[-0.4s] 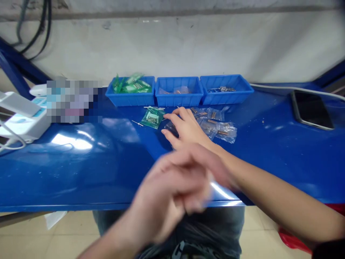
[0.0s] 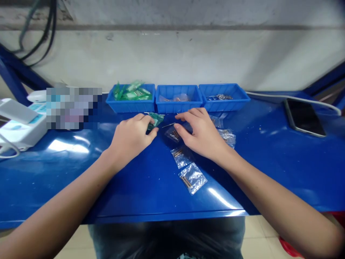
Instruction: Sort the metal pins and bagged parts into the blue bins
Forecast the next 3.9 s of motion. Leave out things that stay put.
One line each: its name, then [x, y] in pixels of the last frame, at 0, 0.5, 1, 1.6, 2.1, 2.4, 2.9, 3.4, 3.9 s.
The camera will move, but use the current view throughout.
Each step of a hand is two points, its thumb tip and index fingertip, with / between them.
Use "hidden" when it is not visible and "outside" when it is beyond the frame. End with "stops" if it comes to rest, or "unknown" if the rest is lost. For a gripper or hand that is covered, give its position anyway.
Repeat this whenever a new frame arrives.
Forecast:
small green plastic bag of metal pins: [155, 120] [170, 122] [166, 126] [172, 133] [155, 122] [165, 126] [157, 125] [166, 126] [156, 127]
left hand: [157, 129]/[153, 122] [157, 134]/[167, 132] [156, 128]/[164, 129] [157, 137]/[165, 137] [152, 125]/[155, 123] [156, 137]/[167, 136] [152, 125]/[155, 128] [164, 143]/[167, 139] [155, 134]/[161, 127]
right hand: [178, 125]/[175, 120] [177, 114]/[175, 123] [179, 130]/[171, 130] [169, 132]/[162, 133] [172, 137]/[159, 124] [174, 123]/[171, 141] [169, 138]/[159, 121] [171, 127]/[168, 131] [167, 138]/[161, 136]

